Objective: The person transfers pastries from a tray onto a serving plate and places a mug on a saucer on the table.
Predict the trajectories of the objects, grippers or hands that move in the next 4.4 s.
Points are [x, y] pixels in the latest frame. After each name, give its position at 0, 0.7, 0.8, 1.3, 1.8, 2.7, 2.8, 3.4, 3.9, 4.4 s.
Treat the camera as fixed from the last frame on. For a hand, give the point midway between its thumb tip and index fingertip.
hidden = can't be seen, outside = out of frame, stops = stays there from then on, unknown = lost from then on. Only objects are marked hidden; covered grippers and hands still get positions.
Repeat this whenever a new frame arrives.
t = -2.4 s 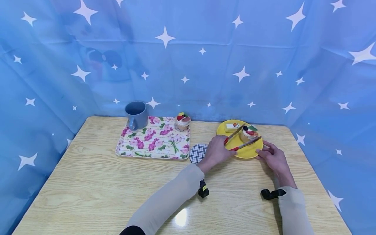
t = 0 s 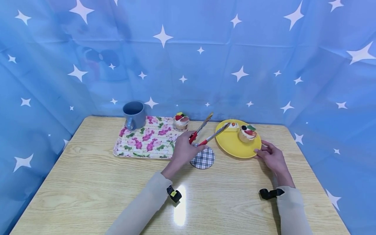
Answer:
metal tongs with red handles: [206, 142] [196, 138] [195, 137] [188, 135] [183, 134] [177, 133] [177, 133] [176, 135] [175, 136] [174, 137]
left hand: [207, 139] [196, 135] [195, 135] [187, 132] [183, 132] [176, 131] [175, 131] [174, 133] [174, 135] [174, 136]

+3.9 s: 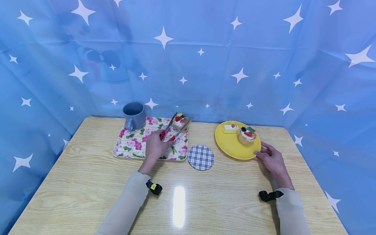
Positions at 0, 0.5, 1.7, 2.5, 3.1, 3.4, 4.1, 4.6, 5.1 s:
metal tongs with red handles: [175, 137] [173, 138] [174, 136] [179, 137] [184, 140] [188, 142] [196, 145] [202, 146] [209, 146]
cupcake with red and yellow fruit topping: [180, 122] [180, 122] [181, 119] [186, 121] [193, 124] [198, 125] [207, 128] [213, 129] [221, 131]
left hand: [174, 136] [174, 137] [174, 135] [179, 136] [185, 140] [188, 141] [197, 145] [203, 146] [210, 146]

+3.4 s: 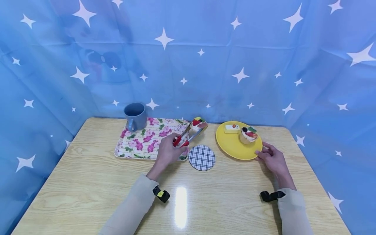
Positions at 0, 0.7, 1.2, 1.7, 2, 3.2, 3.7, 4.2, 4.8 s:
metal tongs with red handles: [189, 142] [197, 146] [203, 146] [210, 147] [214, 148] [221, 151] [221, 153] [219, 154] [216, 155]
cupcake with red and yellow fruit topping: [199, 125] [208, 129] [214, 130] [221, 131] [226, 134] [231, 137] stops
left hand: [189, 142] [198, 145] [204, 146] [210, 146] [215, 147] [221, 150] [221, 152] [219, 151] [216, 151]

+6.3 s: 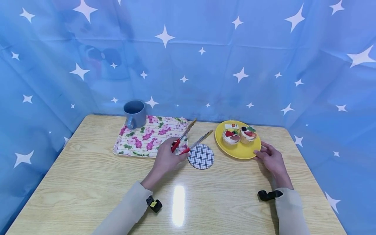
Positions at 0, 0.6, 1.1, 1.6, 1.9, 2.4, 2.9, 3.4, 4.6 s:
metal tongs with red handles: [189, 149] [176, 148] [166, 148] [156, 150] [148, 154] [140, 159] [136, 163] [138, 166] [139, 168]
left hand: [189, 146] [176, 145] [165, 146] [154, 149] [146, 153] [138, 159] [134, 164] [135, 168] [136, 169]

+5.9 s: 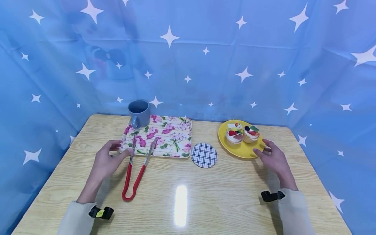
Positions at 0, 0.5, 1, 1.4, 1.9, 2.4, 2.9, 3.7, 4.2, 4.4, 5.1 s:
left hand: [129, 145] [130, 137] [131, 131] [132, 126] [137, 122] [140, 122] stops
right hand: [264, 144] [257, 141] [248, 144] [238, 147] [226, 152] [218, 156] [215, 158] stops

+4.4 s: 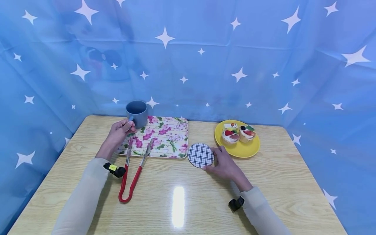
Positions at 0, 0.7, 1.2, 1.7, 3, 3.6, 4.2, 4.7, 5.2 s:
blue mug: [137, 114] [137, 113] [140, 112] [144, 113] [162, 118] [171, 122] [182, 127] [190, 132] [197, 137]
left hand: [137, 124] [137, 124] [139, 124] [144, 126] [160, 133] [169, 137] [179, 142] [186, 147] [193, 152]

